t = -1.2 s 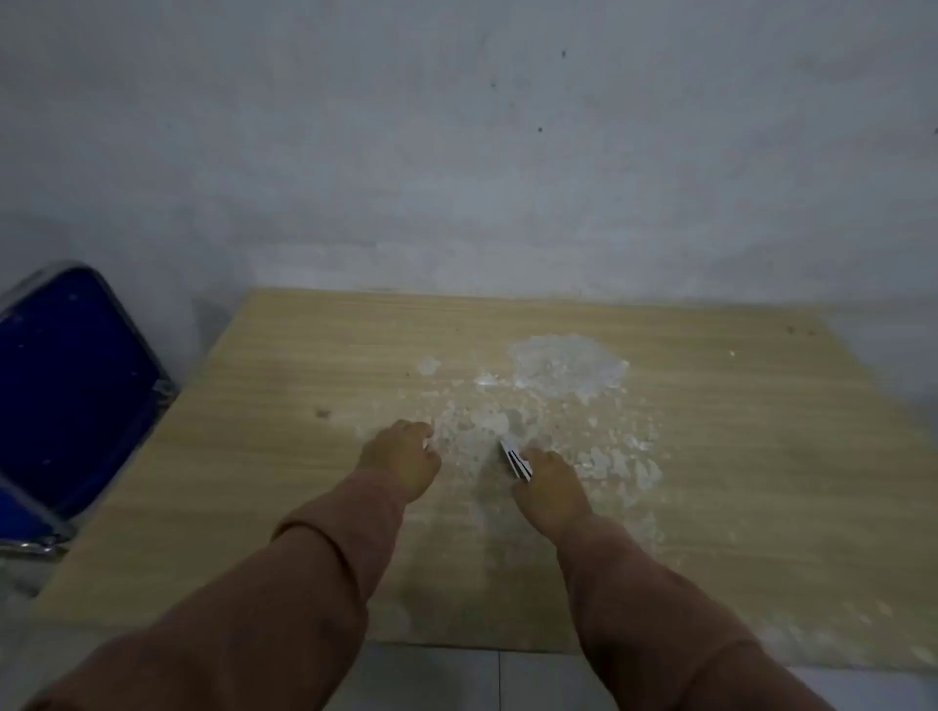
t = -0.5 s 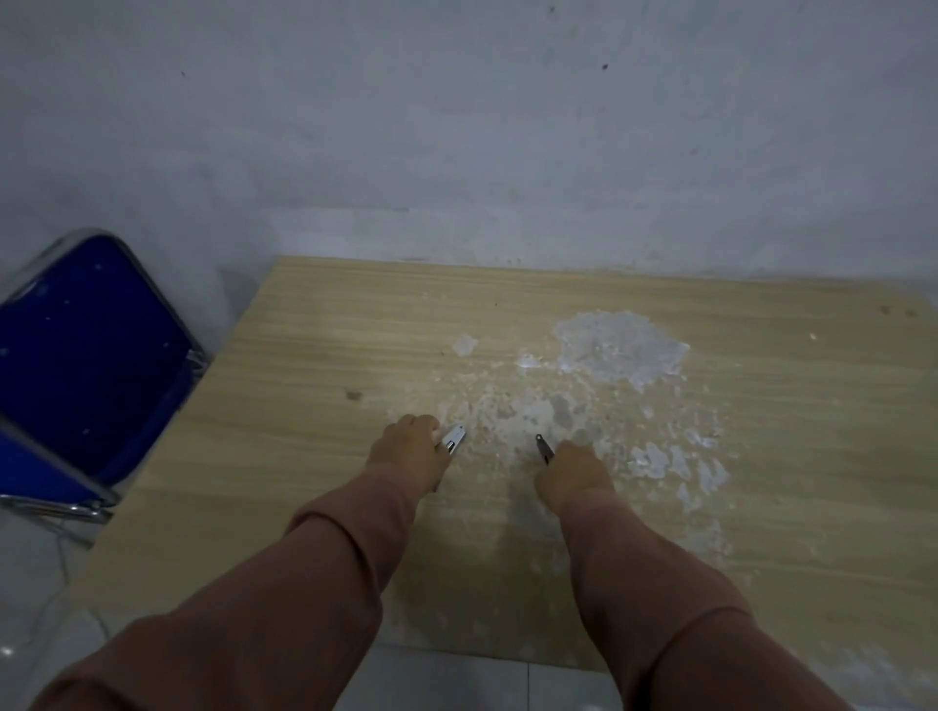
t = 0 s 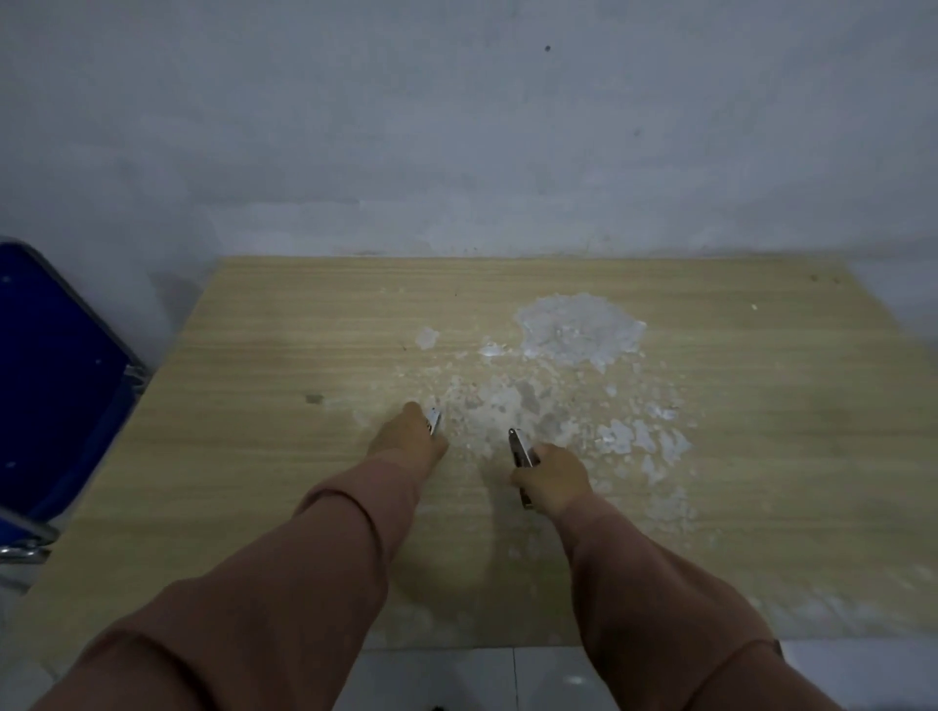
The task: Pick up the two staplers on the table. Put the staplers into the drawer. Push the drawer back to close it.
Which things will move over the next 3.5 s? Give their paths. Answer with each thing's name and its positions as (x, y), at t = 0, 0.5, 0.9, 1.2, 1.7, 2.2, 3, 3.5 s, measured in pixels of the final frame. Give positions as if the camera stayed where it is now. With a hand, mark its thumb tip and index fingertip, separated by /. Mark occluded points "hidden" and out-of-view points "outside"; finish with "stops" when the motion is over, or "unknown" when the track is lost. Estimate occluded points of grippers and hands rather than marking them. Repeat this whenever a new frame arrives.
purple and silver stapler: (434, 425) (616, 458) (850, 588) outside (871, 692) (860, 675) (885, 686) hidden
black and silver stapler: (522, 466) (652, 465) (915, 616) outside (901, 665) (901, 669) (918, 685) hidden
left hand: (441, 436)/(421, 423) (628, 424)/(618, 433) (828, 571)/(839, 561) (937, 699)/outside (869, 698)/(823, 651) (825, 653)/(834, 660) (878, 632)/(841, 553) (874, 628)/(848, 554)
right hand: (512, 475)/(525, 476) (639, 467)/(629, 453) (890, 600)/(889, 599) outside (926, 684)/(904, 658) (932, 694)/(902, 657) outside (930, 632)/(911, 629)

